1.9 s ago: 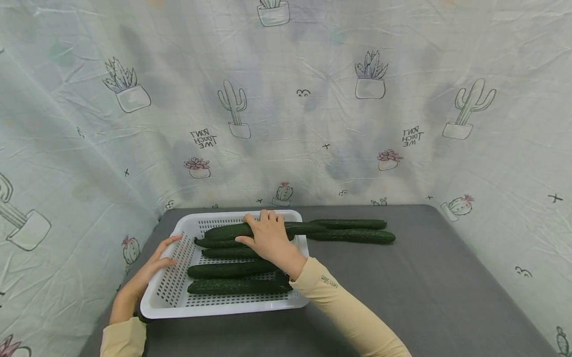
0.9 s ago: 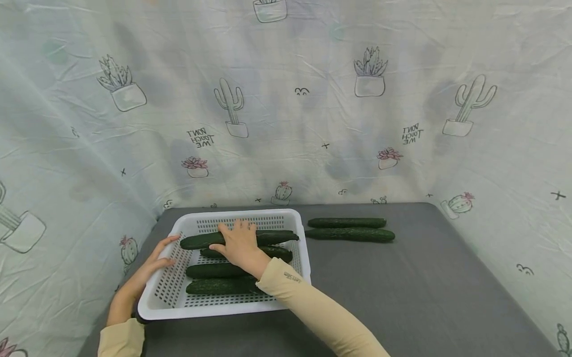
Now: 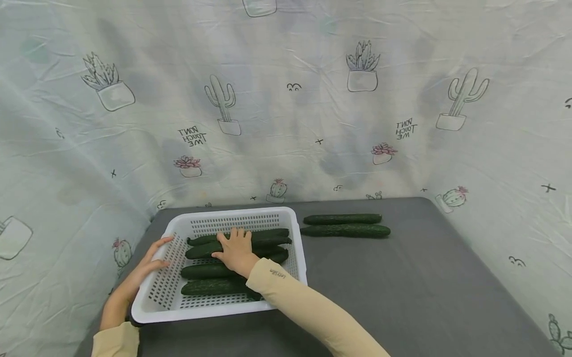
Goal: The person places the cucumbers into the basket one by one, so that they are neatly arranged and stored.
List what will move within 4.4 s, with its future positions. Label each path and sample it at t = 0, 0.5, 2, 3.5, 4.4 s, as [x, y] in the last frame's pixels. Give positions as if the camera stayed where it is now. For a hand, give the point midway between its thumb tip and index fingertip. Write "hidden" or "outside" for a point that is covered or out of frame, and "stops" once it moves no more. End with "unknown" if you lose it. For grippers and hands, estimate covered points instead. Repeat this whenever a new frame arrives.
right hand: [209, 247] [210, 253] [199, 249] [265, 223] [301, 228]

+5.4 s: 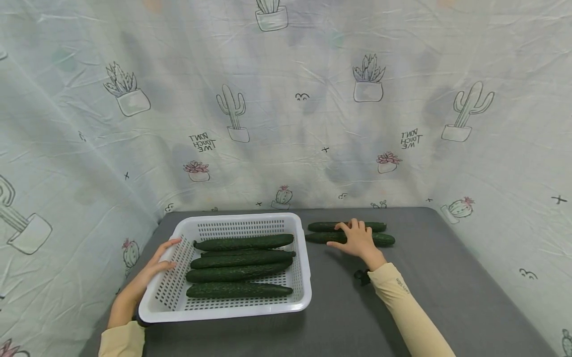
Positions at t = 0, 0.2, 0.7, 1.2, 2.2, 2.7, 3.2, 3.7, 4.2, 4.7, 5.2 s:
long bumpy green cucumber: [350, 238] [350, 238] [350, 238] [350, 238] [353, 240] [353, 236] [356, 228] [353, 222] [338, 222] [312, 226] [286, 243]
right hand: [329, 238] [331, 239] [334, 239] [336, 239] [334, 241] [333, 235] [335, 225] [330, 217] [314, 219] [289, 225] [261, 242]

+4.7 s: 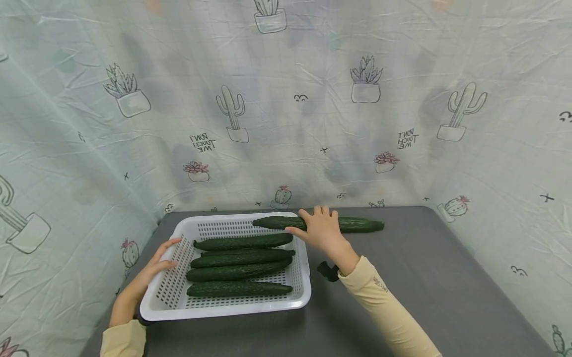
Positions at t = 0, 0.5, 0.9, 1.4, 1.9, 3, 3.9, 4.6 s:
long bumpy green cucumber: [312, 224] [286, 240] [264, 254] [248, 265] [241, 273] [242, 281] [242, 284] [245, 294]
right hand: [289, 223] [261, 241] [242, 256] [223, 268] [218, 278] [222, 284] [225, 289] [234, 280]

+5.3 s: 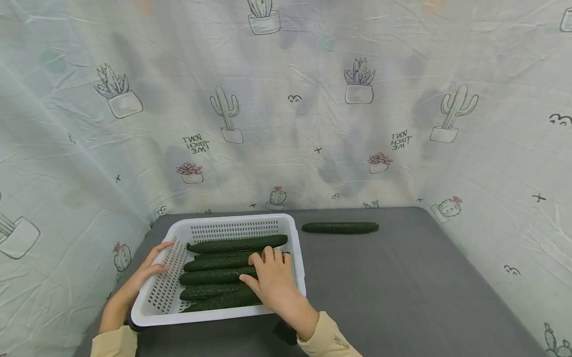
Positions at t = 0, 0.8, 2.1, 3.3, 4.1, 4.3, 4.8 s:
right hand: [241, 274] [275, 252] [317, 230] [321, 228] [323, 228] [324, 228] [326, 221]

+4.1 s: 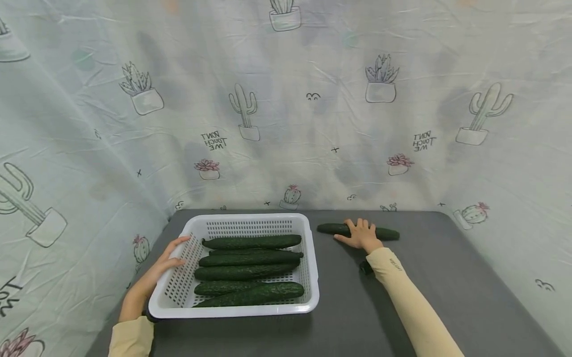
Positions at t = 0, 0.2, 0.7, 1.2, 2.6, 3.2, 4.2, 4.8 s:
slim dark green cucumber: [358, 232] [361, 233] [364, 227] [363, 222] [324, 218] [300, 229] [264, 245] [252, 249]
right hand: [337, 230] [339, 229] [341, 222] [339, 216] [295, 214] [271, 229] [235, 245] [223, 248]

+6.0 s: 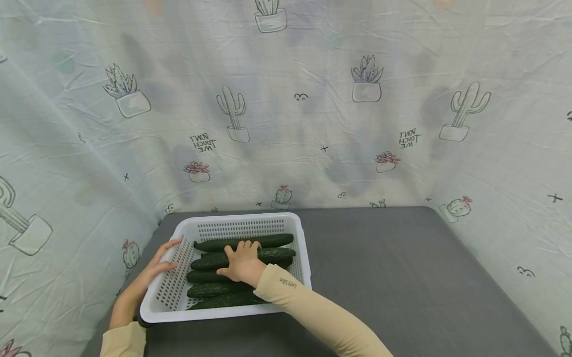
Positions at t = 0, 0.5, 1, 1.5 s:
slim dark green cucumber: [242, 261] [242, 266] [240, 274] [240, 274]
right hand: [215, 263] [218, 268] [222, 275] [229, 265]

